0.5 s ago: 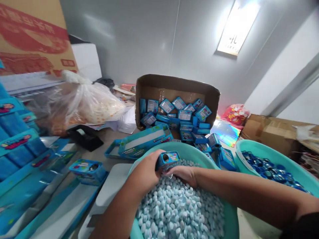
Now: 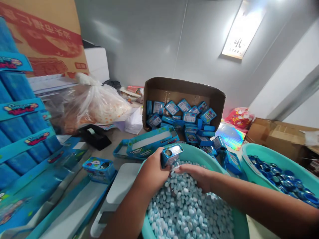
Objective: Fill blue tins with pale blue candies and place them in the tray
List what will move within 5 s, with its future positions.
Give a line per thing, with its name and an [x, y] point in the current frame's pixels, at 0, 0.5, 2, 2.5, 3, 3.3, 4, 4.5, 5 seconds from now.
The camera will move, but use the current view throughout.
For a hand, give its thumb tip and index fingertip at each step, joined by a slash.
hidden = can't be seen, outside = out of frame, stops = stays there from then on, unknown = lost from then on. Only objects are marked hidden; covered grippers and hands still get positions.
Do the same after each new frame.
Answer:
blue candy tin: [171, 156] [172, 158] [177, 168] [176, 169] [176, 166] [176, 163] [172, 164] [169, 163] [167, 154]
handful of pale blue candies: hidden [187, 170] [185, 151] [179, 158] hidden hidden hidden hidden hidden
left hand: [168, 165]/[170, 154] [169, 165]/[169, 150] [180, 174]/[184, 161] [180, 173]/[185, 156] [179, 171]/[184, 157] [178, 170]/[179, 159] [178, 170]/[178, 154] [177, 167]/[177, 155] [171, 156]/[166, 145]
right hand: [175, 169]/[175, 181] [183, 156]/[181, 162] [187, 136]/[188, 148] [182, 142]/[180, 149] [181, 142]/[175, 151] [189, 136]/[175, 136] [184, 154]/[183, 158] [177, 153]/[175, 158] [171, 172]/[178, 170]

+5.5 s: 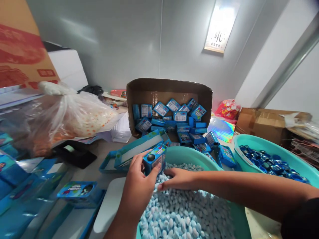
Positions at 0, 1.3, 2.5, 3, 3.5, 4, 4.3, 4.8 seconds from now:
blue candy tin: [155, 159] [164, 172] [169, 178] [169, 180] [171, 176] [168, 177] [169, 174] [168, 171]
handful of pale blue candies: hidden [180, 164] [172, 166] [172, 171] [170, 172] [172, 164] [172, 168] hidden
left hand: [158, 161]/[150, 151] [169, 179]/[173, 162] [173, 184]/[179, 169] [174, 186]/[179, 167] [175, 184]/[177, 165] [171, 184]/[176, 163] [171, 183]/[175, 168] [170, 179]/[169, 166]
right hand: [157, 191]/[160, 185] [168, 173]/[171, 169] [168, 155]/[172, 154] [174, 154]/[176, 163] [170, 152]/[175, 168] [175, 152]/[179, 169] [172, 149]/[170, 171] [169, 151]/[169, 162]

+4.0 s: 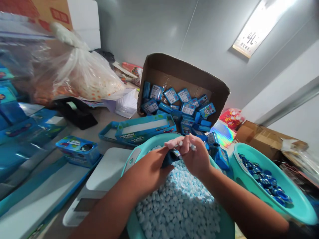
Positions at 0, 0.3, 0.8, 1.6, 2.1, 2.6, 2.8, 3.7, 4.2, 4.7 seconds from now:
blue candy tin: [169, 159] [170, 157] [169, 154] [164, 157] [168, 155] [163, 155] [164, 155] [165, 150] [166, 150] [166, 154]
left hand: [171, 166]/[179, 149] [171, 165]/[177, 153] [170, 161]/[171, 150] [170, 162]/[171, 152] [170, 159]/[170, 149] [169, 160]/[170, 148] [170, 160]/[172, 149] [169, 154]/[166, 144] [169, 157]/[167, 145] [168, 161]/[170, 149]
right hand: [188, 135]/[187, 153] [186, 132]/[177, 152] [179, 134]/[175, 145] [168, 151]/[169, 152] [177, 145]/[175, 147] [171, 149]/[169, 152] [170, 149]/[167, 151] [170, 186]/[164, 174] [180, 150]/[182, 155] [178, 120]/[174, 128]

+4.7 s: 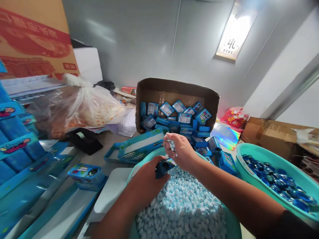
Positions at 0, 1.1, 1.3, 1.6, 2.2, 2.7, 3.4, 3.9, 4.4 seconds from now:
handful of pale blue candies: [171, 145] [167, 161] [165, 164] [167, 159] [164, 159] [163, 157] hidden hidden hidden
left hand: [166, 175]/[168, 162] [166, 177]/[169, 165] [166, 177]/[170, 168] [165, 178]/[169, 168] [165, 176]/[168, 164] [164, 177]/[167, 166] [166, 178]/[171, 170] [164, 172]/[166, 161] [165, 169]/[162, 155]
right hand: [166, 135]/[165, 143] [160, 147]/[160, 156] [160, 146]/[160, 156] [159, 145]/[162, 157] [157, 148]/[159, 157] [160, 153]/[158, 156] [164, 143]/[163, 159] [162, 161]/[165, 164] [165, 146]/[167, 153]

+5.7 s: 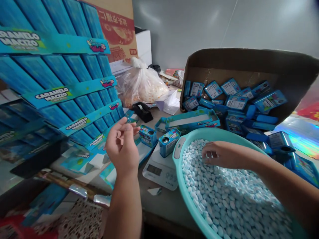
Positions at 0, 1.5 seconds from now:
blue candy tin: [169, 142] [192, 123]
left hand: [129, 125]/[127, 119] [204, 144]/[212, 136]
right hand: [205, 160]/[203, 160] [207, 128]/[197, 132]

